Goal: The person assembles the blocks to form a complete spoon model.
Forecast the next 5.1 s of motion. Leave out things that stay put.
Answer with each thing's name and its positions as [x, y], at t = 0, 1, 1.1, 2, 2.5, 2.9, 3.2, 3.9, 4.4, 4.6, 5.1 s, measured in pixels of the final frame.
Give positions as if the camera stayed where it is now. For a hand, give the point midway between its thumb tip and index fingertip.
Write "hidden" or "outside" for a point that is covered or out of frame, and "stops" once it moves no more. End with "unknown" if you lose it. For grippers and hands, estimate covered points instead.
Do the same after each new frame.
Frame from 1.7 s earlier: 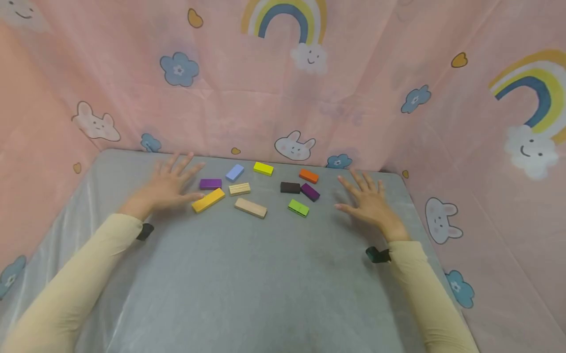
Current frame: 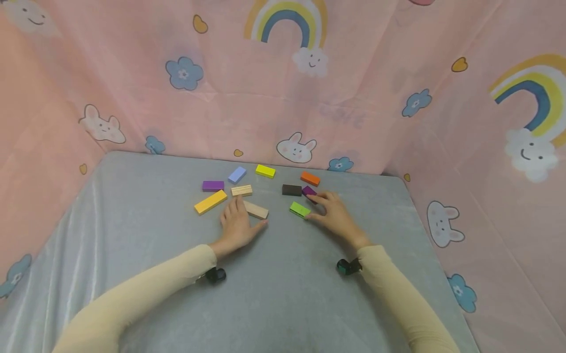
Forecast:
long plain wooden block: [253, 209] [253, 208] [253, 208] [273, 222] [276, 229] [275, 228] [276, 228] [276, 226] [276, 228] [276, 228] [275, 222]
lime green block: [300, 209] [300, 209] [300, 209] [300, 208] [296, 204] [292, 203] [289, 202] [282, 203] [281, 202] [282, 200] [280, 196]
left hand: [262, 208] [264, 207] [264, 208] [282, 221] [286, 228] [285, 229] [285, 230] [281, 241] [286, 235] [286, 233] [284, 228]
right hand: [313, 206] [310, 211] [310, 211] [311, 208] [307, 205] [302, 203] [300, 202] [293, 202] [293, 202] [293, 201] [291, 195]

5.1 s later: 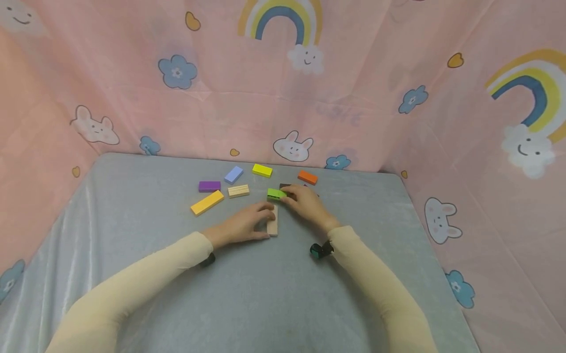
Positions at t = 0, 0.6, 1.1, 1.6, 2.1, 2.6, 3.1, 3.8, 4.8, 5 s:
right hand: [288, 194] [287, 195] [286, 197] [285, 198] [284, 199] [285, 200] [285, 201] [286, 201] [298, 188] [297, 188]

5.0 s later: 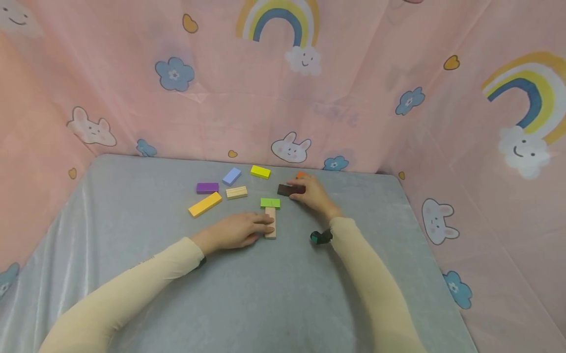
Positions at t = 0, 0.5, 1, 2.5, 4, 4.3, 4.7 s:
dark brown block: [287, 190] [287, 192] [287, 192] [290, 212] [272, 247] stops
left hand: [275, 232] [274, 231] [275, 232] [275, 229] [272, 220] stops
right hand: [296, 189] [294, 193] [294, 192] [295, 210] [277, 249] stops

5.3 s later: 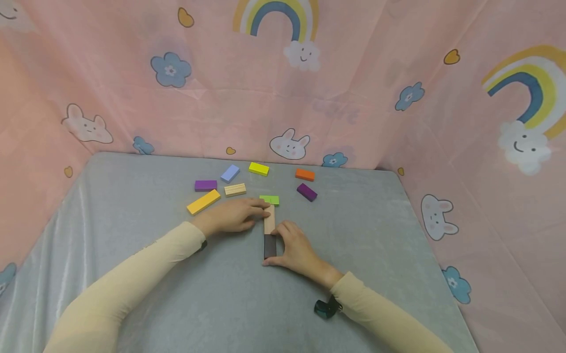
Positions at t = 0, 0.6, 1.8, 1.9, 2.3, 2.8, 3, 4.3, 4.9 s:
right hand: [275, 248] [276, 249] [318, 194] [319, 193] [314, 193] [314, 192] [313, 192] [315, 194] [316, 196]

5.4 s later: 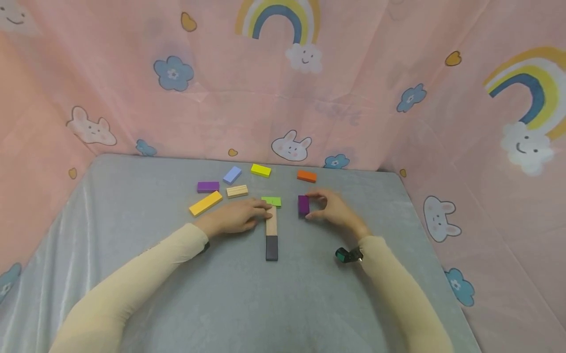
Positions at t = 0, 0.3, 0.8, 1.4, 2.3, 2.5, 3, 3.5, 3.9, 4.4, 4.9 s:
dark purple block: [303, 206] [300, 214] [292, 232] [278, 255] [272, 273] stops
right hand: [313, 205] [310, 215] [303, 233] [289, 256] [282, 274] stops

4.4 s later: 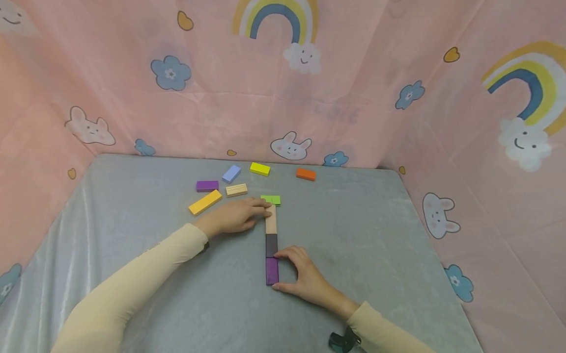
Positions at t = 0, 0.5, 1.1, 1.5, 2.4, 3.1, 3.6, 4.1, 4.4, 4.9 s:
left hand: [273, 217] [273, 217] [273, 217] [274, 217] [275, 217] [275, 218] [276, 242] [275, 257] [273, 260] [270, 276]
right hand: [282, 270] [281, 270] [281, 270] [281, 271] [301, 227] [289, 191] [280, 185] [256, 187] [245, 187] [236, 188]

